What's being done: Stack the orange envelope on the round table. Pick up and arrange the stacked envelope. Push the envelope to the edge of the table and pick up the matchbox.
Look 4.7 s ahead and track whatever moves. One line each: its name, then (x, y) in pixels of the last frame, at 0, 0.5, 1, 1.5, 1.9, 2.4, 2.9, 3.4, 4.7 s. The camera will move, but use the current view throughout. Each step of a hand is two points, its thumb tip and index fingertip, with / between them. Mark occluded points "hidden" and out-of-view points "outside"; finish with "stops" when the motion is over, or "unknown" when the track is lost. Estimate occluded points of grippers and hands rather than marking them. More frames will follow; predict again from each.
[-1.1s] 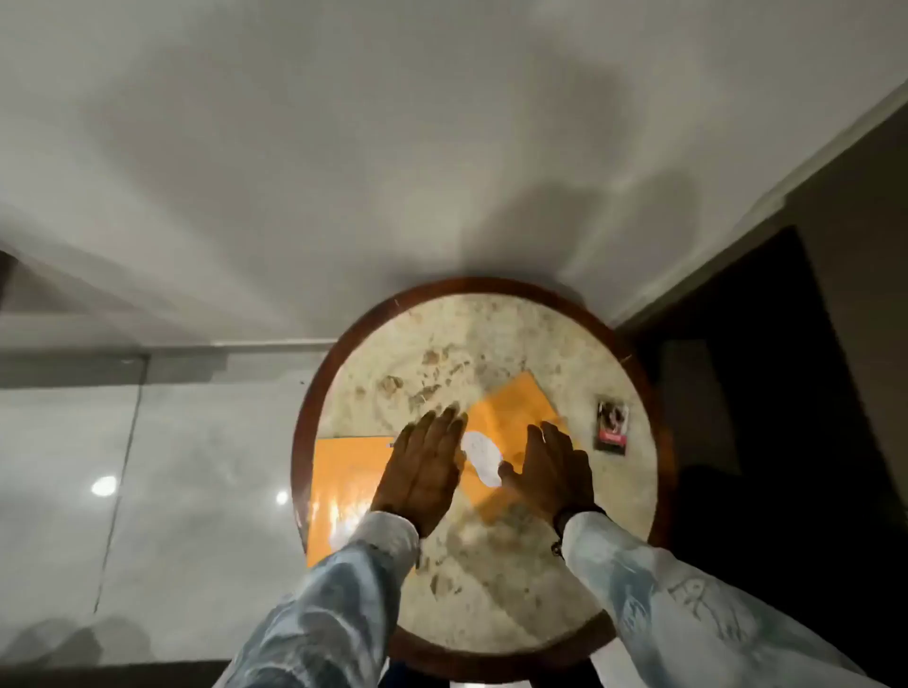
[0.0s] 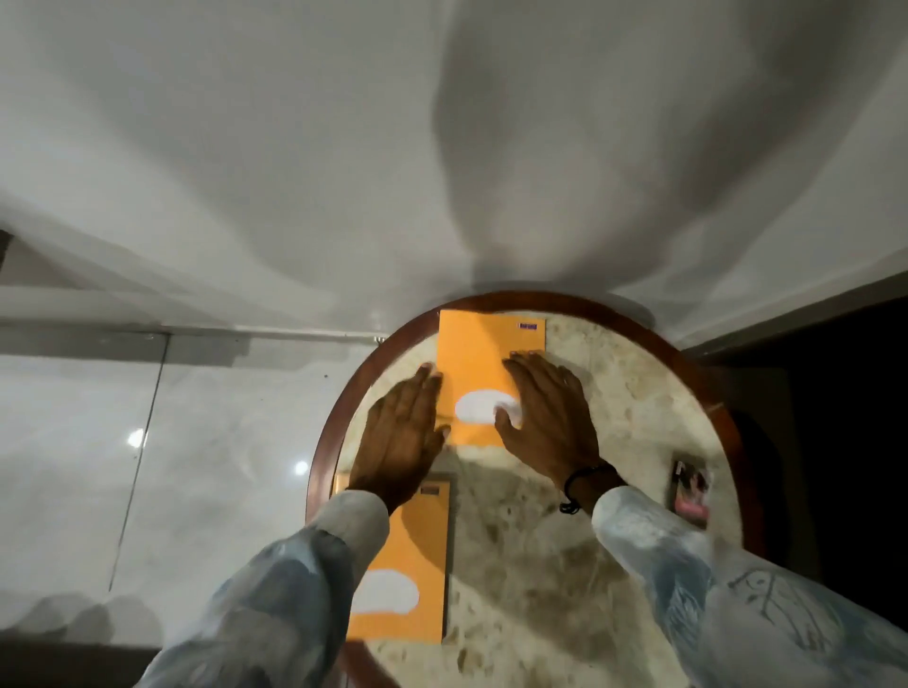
orange envelope with white label: (491, 377) (488, 375) (488, 375) (503, 375) (539, 400) hidden hidden hidden hidden
orange envelope with white label: (393, 559) (392, 560) (477, 441) (508, 396) (536, 415) (499, 386) (498, 384) (497, 369) (501, 368)
small black and red matchbox: (691, 491) (691, 491) (691, 491) (691, 491) (691, 491) (691, 491) (691, 491) (691, 491) (625, 365)
left hand: (442, 425)/(433, 375) (390, 552)/(336, 535) (466, 417)/(438, 395) (504, 387)/(472, 368) (494, 424)/(471, 393) (482, 378)/(444, 363) (475, 455)/(467, 370) (474, 444)/(468, 353) (521, 423)/(514, 368)
right hand: (501, 411)/(510, 362) (430, 569)/(449, 566) (507, 445)/(536, 449) (521, 390)/(546, 377) (537, 420)/(576, 381) (516, 383)/(545, 372) (520, 457)/(538, 371) (522, 436)/(537, 356) (612, 373)/(627, 354)

